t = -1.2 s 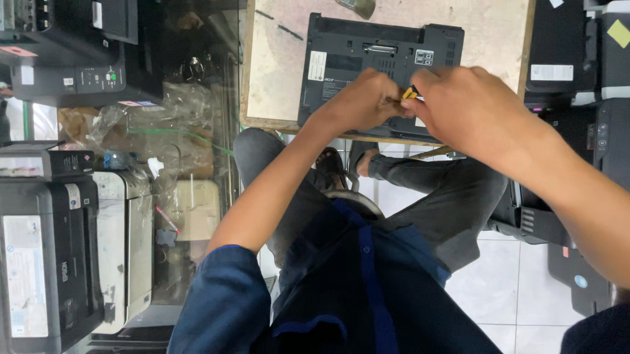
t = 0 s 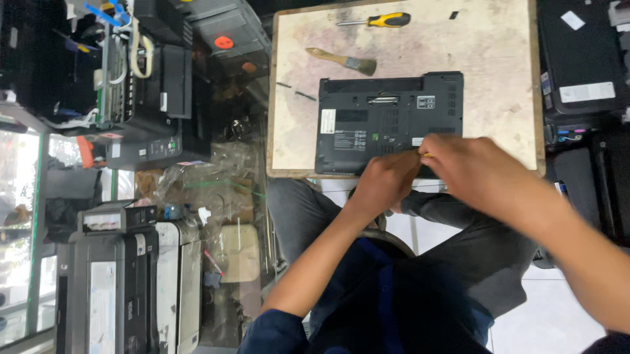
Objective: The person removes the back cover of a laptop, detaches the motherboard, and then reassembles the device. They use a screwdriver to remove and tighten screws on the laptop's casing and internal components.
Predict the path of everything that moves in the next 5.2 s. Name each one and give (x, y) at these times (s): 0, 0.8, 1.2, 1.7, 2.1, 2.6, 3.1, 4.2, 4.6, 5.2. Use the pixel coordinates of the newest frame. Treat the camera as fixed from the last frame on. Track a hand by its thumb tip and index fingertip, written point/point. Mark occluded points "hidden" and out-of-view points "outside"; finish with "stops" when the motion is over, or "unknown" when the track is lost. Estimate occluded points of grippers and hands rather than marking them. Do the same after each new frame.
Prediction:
small yellow and black screwdriver: (424, 154) (446, 133) (466, 90) (459, 80) (454, 78) (454, 76) (440, 74) (434, 74) (440, 76) (437, 69)
left hand: (406, 164)/(407, 175) (413, 153)/(417, 140) (405, 135)/(403, 106) (407, 124)/(407, 109) (407, 124)/(407, 108) (406, 124)/(407, 107) (428, 99)/(426, 86) (436, 86)/(419, 98) (443, 86)/(431, 99) (421, 85)/(433, 93)
right hand: (429, 164)/(440, 165) (435, 130)/(444, 134) (466, 75)/(476, 83) (459, 66)/(469, 76) (457, 63)/(467, 72) (455, 62)/(466, 70) (433, 53)/(448, 72) (432, 63)/(453, 63) (436, 61)/(447, 63) (429, 69)/(438, 52)

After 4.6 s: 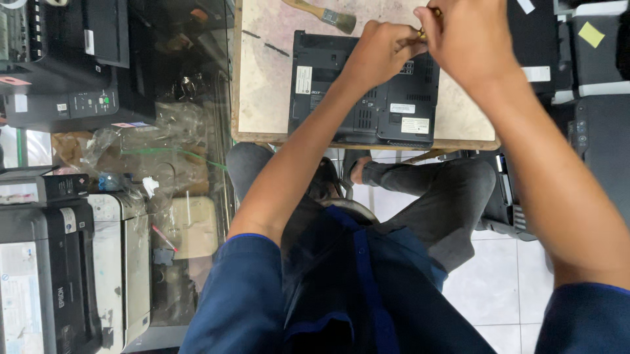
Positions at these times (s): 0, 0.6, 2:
left hand: (424, 44)/(410, 58) (400, 42)/(412, 52) (423, 43)/(411, 54)
right hand: (421, 15)/(432, 18) (415, 21)/(426, 2) (420, 21)/(449, 16)

